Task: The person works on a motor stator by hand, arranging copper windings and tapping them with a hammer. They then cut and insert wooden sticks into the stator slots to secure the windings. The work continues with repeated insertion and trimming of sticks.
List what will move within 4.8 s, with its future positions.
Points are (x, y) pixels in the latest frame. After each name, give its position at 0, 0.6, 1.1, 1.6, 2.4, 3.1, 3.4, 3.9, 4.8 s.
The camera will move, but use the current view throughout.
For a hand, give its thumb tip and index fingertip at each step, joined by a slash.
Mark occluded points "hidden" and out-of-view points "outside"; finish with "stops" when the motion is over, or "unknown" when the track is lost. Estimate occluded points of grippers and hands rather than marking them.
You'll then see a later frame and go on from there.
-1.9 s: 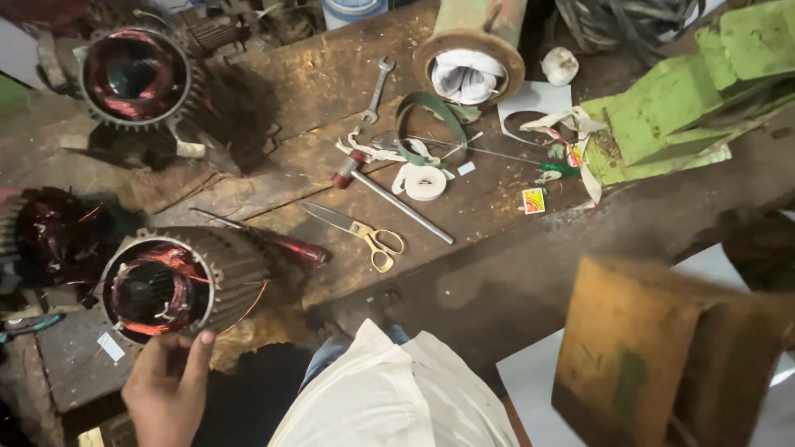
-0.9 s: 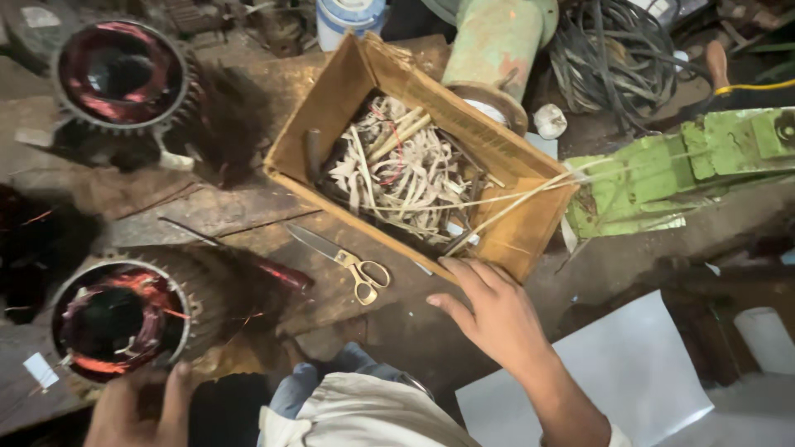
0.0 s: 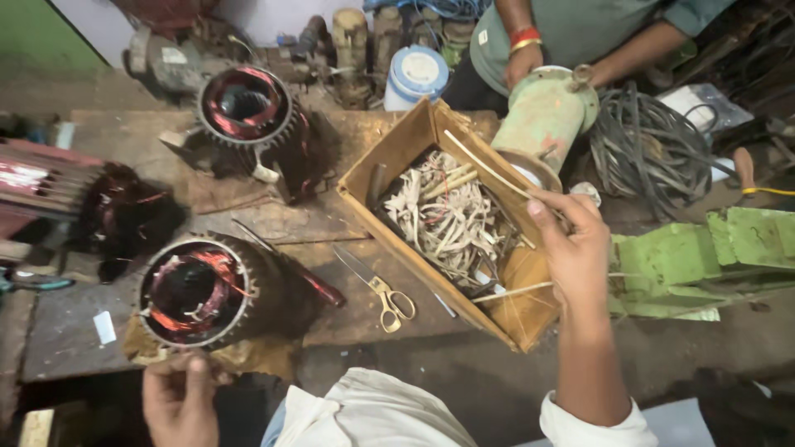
brass-handled scissors: (378, 286) (378, 286) (378, 286) (378, 286) (385, 308) (385, 345) (404, 334) (384, 282) (384, 282)
long thin white sleeve stick: (509, 180) (412, 306) (356, 299) (243, 144) (364, 134) (351, 213) (330, 205) stops
short white sleeve stick: hidden hidden hidden hidden hidden hidden hidden (418, 317) (342, 338)
left hand: (198, 352)/(191, 353) (196, 377)/(187, 361) (175, 355)/(166, 328) (123, 236)/(126, 233) (327, 234)/(334, 242) (351, 323)/(345, 321) (359, 325)/(362, 323) (350, 376)/(353, 345) (239, 355)/(235, 337)
right hand: (532, 208)/(536, 191) (295, 330)/(282, 311) (231, 316)/(214, 302) (293, 343)/(290, 333) (376, 334)/(390, 338) (387, 383)/(400, 390) (401, 369)/(408, 377) (421, 321)/(406, 322) (311, 347)/(317, 319)

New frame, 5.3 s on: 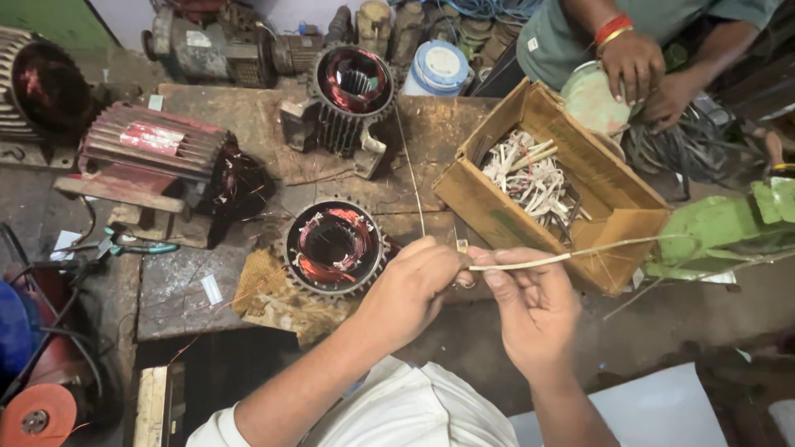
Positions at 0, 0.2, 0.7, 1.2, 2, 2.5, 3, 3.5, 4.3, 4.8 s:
short white sleeve stick: (519, 264) (521, 265) (508, 257) (403, 248) hidden hidden hidden (386, 225) stops
short white sleeve stick: hidden hidden hidden hidden hidden hidden (665, 214) (467, 314) (335, 275) (402, 310)
left hand: (450, 283)/(460, 275) (450, 284)/(459, 278) (430, 274)/(427, 258) (383, 254)/(392, 233) (364, 266)/(359, 247) (370, 307)/(367, 301) (410, 314)/(401, 294) (428, 318)/(422, 307) (350, 320)/(346, 310) (380, 333)/(393, 304)
right hand: (495, 274)/(502, 258) (495, 274)/(503, 260) (480, 265)/(484, 252) (429, 256)/(429, 247) (592, 230)/(587, 220) (590, 207)/(580, 206) (686, 219)/(680, 210) (497, 307)/(479, 294) (367, 304)/(372, 306) (405, 323)/(416, 326)

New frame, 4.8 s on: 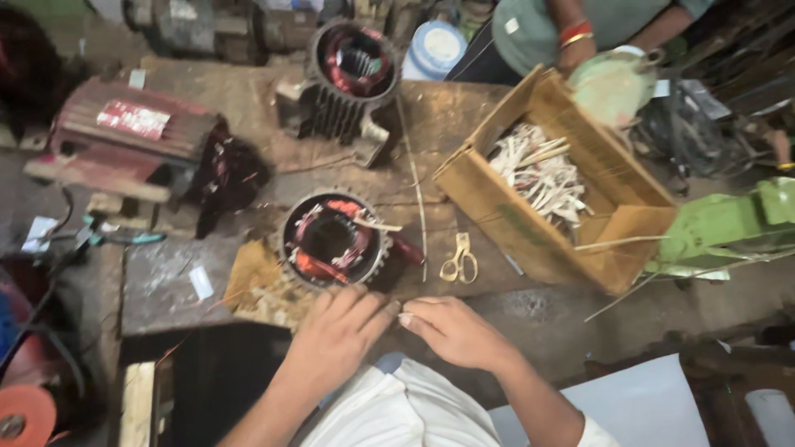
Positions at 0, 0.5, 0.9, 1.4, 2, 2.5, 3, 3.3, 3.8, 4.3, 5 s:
brass-handled scissors: (462, 243) (463, 240) (472, 258) (464, 271) (457, 264) (440, 241) stops
short white sleeve stick: (400, 310) (454, 275) (445, 228) (446, 236) (424, 234) (492, 269) (499, 259) (517, 246) (486, 242) (492, 266) (474, 270)
left hand: (377, 335)/(391, 304) (450, 288)/(445, 281) (454, 238)/(447, 236) (469, 237)/(459, 230) (453, 232)/(439, 227) (509, 308)/(521, 281) (362, 280)/(374, 261) (433, 292)/(442, 279) (435, 276)/(430, 266) (421, 281)/(420, 271) (379, 283)/(374, 271)
right hand: (403, 323)/(414, 326) (457, 266)/(469, 249) (475, 277)/(475, 282) (479, 294)/(485, 306) (467, 285)/(474, 297) (500, 264)/(487, 266) (516, 266)/(499, 268) (530, 269)/(515, 262) (469, 269)/(471, 254) (453, 277)/(460, 260) (424, 282)/(425, 267)

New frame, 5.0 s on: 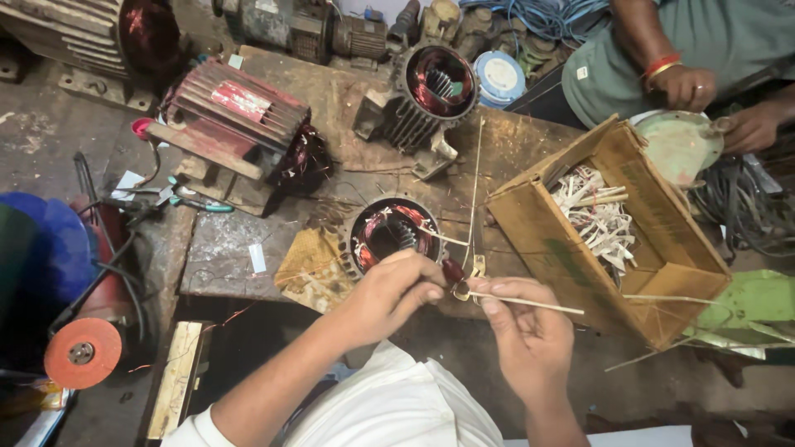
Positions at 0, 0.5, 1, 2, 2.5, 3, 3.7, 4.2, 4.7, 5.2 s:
brass-handled scissors: (478, 264) (478, 264) (478, 264) (496, 258) (514, 319) (517, 321) (512, 328) (511, 323) (509, 322) (532, 337)
short white sleeve stick: (527, 302) (437, 325) (388, 273) stops
short tan sleeve stick: hidden hidden hidden hidden hidden hidden hidden hidden (641, 211) (654, 169)
left hand: (441, 296)/(437, 284) (384, 299)/(394, 281) (368, 276)/(374, 255) (598, 312)/(612, 294) (626, 230)/(628, 223) (591, 271)/(580, 273) (595, 277)/(590, 270) (612, 254)/(616, 234) (639, 220)/(639, 212) (640, 182)/(635, 186)
right hand: (484, 303)/(489, 290) (432, 338)/(434, 319) (456, 363)/(456, 332) (499, 302)/(504, 289) (519, 335)/(519, 338) (525, 341)/(522, 339) (518, 338)/(515, 340) (520, 338)/(517, 334) (524, 344)/(523, 346) (554, 372)/(554, 368)

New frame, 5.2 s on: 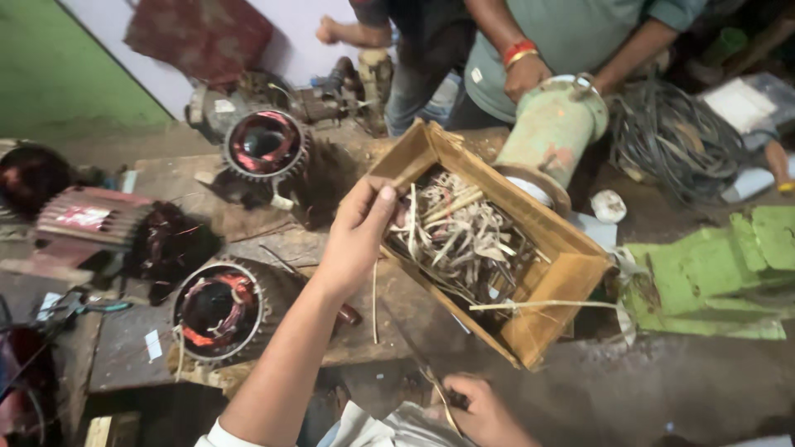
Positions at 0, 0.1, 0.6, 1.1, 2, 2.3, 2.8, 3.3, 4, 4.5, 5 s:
brass-handled scissors: (429, 371) (433, 366) (430, 297) (443, 298) (428, 335) (410, 316) (391, 300) stops
short tan sleeve stick: (407, 171) (355, 156) (389, 235) (381, 240) (350, 284) (341, 321) (327, 384) (286, 361) (178, 397) (153, 397) (120, 380)
left hand: (391, 190)/(402, 193) (364, 193)/(370, 192) (389, 242)/(384, 233) (394, 248)/(394, 235) (343, 319)/(345, 300) (349, 348)/(355, 334) (318, 411)/(315, 398) (210, 406)/(198, 387) (121, 406)/(110, 394) (107, 421)/(100, 389) (124, 387)/(115, 369)
right hand: (431, 412)/(440, 406) (434, 412)/(443, 404) (435, 357)/(415, 353) (436, 348)/(436, 358) (424, 391)/(433, 395) (404, 348)/(404, 358) (350, 379)/(342, 371) (283, 370)/(273, 357) (170, 402)/(172, 385) (149, 402)/(144, 390) (129, 403)/(128, 376)

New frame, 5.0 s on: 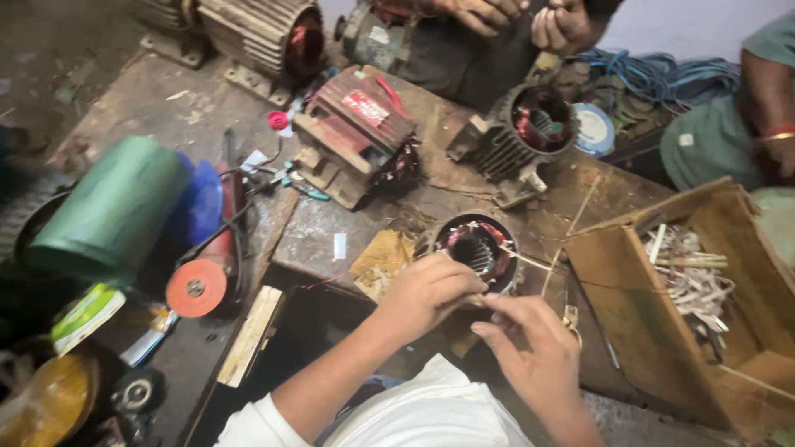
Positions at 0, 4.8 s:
left hand: (475, 306)/(482, 289) (458, 303)/(439, 283)
right hand: (483, 323)/(494, 302) outside/(791, 442)

